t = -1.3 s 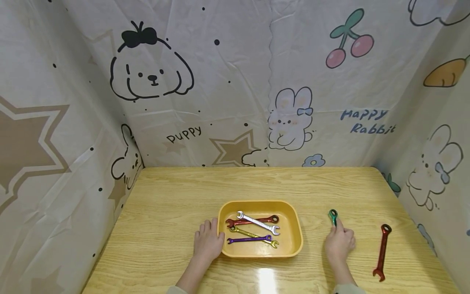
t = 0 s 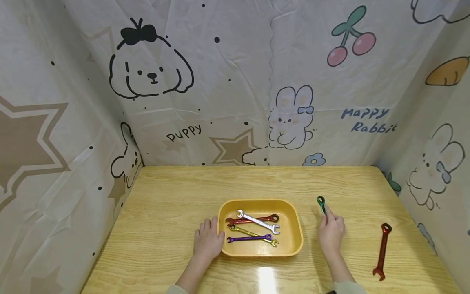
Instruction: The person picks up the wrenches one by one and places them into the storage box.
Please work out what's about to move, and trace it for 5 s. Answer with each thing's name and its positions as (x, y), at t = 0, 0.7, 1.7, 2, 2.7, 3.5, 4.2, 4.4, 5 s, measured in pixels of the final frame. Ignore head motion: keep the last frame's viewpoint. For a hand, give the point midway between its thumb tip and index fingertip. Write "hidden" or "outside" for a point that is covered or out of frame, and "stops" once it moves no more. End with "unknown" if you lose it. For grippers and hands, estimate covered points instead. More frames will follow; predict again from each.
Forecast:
green wrench: (330, 224) (319, 219) (299, 223) (293, 223) (282, 222) (272, 224) (268, 227) (268, 228) (267, 231)
right hand: (321, 209) (309, 204) (287, 206) (280, 207) (267, 209) (257, 214) (253, 220) (252, 221) (250, 224)

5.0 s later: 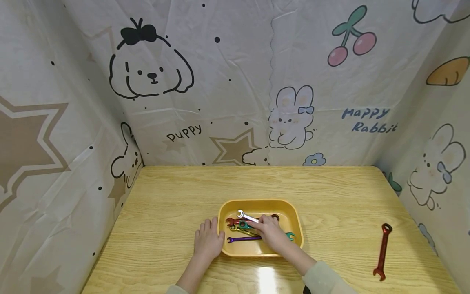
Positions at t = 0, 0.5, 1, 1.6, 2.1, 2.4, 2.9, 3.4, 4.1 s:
right hand: (251, 225) (250, 226) (250, 227) (251, 227) (252, 227) (252, 227) (254, 225) (259, 213) (286, 196)

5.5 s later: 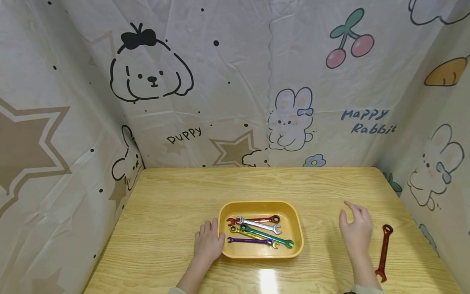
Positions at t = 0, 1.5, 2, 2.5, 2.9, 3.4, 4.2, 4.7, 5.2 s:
right hand: (340, 206) (376, 229) (380, 233) (381, 234) (383, 234) (384, 236) (386, 236) (386, 234) (385, 231)

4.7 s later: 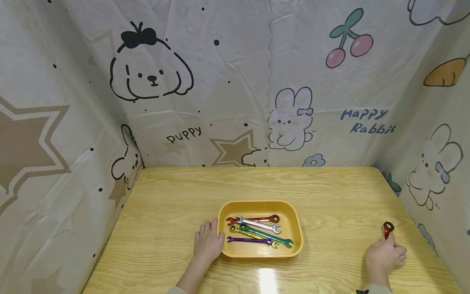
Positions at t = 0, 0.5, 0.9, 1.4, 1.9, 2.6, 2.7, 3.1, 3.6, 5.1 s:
large red wrench: (383, 251) (382, 250) (378, 246) (369, 237) (358, 229) (338, 219) (336, 218) (327, 217) (315, 215) (282, 220)
right hand: (385, 234) (384, 232) (378, 228) (366, 220) (351, 213) (329, 203) (326, 202) (316, 200) (302, 200) (267, 207)

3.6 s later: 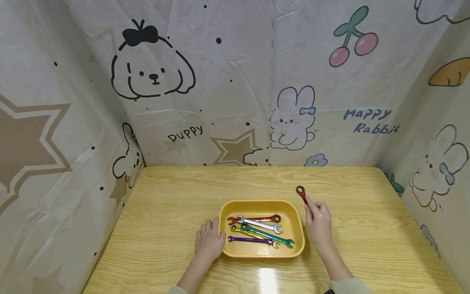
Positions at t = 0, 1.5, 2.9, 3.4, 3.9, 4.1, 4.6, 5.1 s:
large red wrench: (316, 216) (284, 221) (266, 234) (264, 236) (263, 237) (261, 238) (259, 240) (259, 241)
right hand: (303, 200) (268, 208) (250, 228) (248, 233) (246, 236) (246, 237) (244, 240) (243, 241)

